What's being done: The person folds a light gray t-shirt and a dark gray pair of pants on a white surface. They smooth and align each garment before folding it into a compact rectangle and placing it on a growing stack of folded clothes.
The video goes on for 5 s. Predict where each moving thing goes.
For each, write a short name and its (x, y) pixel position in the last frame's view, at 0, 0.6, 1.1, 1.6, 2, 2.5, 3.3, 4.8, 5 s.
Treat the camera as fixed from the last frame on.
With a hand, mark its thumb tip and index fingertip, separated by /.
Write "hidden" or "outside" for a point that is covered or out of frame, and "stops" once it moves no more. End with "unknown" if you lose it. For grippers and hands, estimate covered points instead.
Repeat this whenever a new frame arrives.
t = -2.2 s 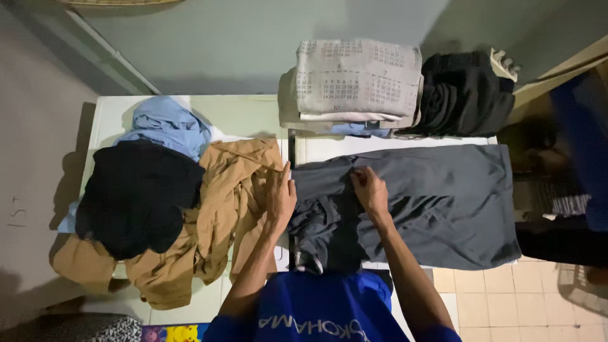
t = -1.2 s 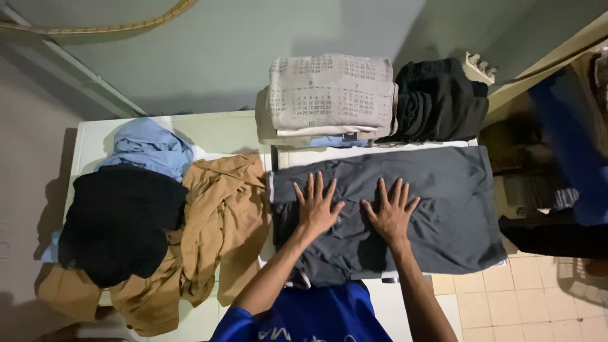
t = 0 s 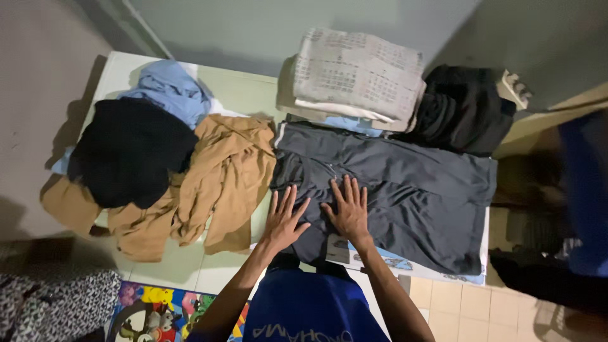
dark gray garment with white trim: (380, 195) (374, 196) (378, 197) (377, 198) (378, 195) (384, 197) (396, 202) (399, 191) (399, 191)
left hand: (309, 224)/(309, 196) (285, 212)/(271, 192) (277, 213)/(271, 196) (281, 209)/(275, 191) (346, 227)/(349, 214) (363, 247)/(367, 215) (368, 266)/(374, 238) (347, 229)/(352, 222) (354, 210)/(351, 204)
right hand: (323, 204)/(334, 179) (308, 204)/(312, 189) (291, 214)/(300, 197) (328, 206)/(328, 200) (395, 220)/(409, 209) (428, 229)/(447, 210) (448, 277)/(454, 259) (494, 249)/(495, 246) (498, 234)/(498, 229)

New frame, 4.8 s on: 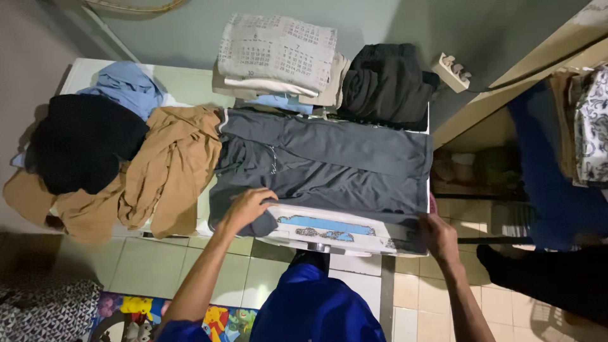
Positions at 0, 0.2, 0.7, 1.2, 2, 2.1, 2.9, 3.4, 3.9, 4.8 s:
left hand: (271, 204)/(276, 197) (277, 186)/(276, 181) (283, 156)/(281, 150) (331, 184)/(331, 164) (323, 205)/(326, 193) (307, 212)/(308, 201) (265, 193)/(256, 177) (233, 140)/(231, 139) (237, 132)/(235, 136) (263, 167)/(264, 159)
right hand: (420, 221)/(422, 217) (425, 206)/(426, 202) (425, 179)/(431, 175) (362, 191)/(373, 171) (369, 203)/(380, 181) (370, 203)/(378, 182) (269, 191)/(266, 180) (270, 137)/(272, 131) (279, 141)/(278, 131) (271, 199)/(268, 193)

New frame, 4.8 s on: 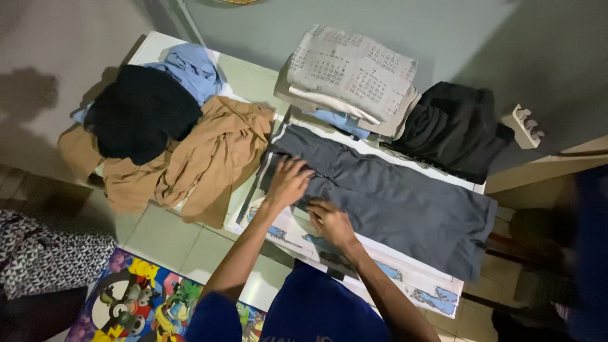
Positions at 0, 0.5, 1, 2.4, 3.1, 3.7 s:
dark gray garment with white trim: (378, 198) (374, 195) (369, 193) (348, 199) (343, 197) (331, 196)
left hand: (308, 179)/(311, 171) (321, 174)/(318, 171) (355, 194)/(362, 175) (427, 281)/(454, 274) (417, 253)/(419, 227) (352, 251)/(354, 233)
right hand: (311, 215)/(309, 208) (373, 243)/(370, 235) (400, 224)/(418, 207) (447, 212)/(457, 197) (446, 198)/(449, 194) (393, 239)/(398, 228)

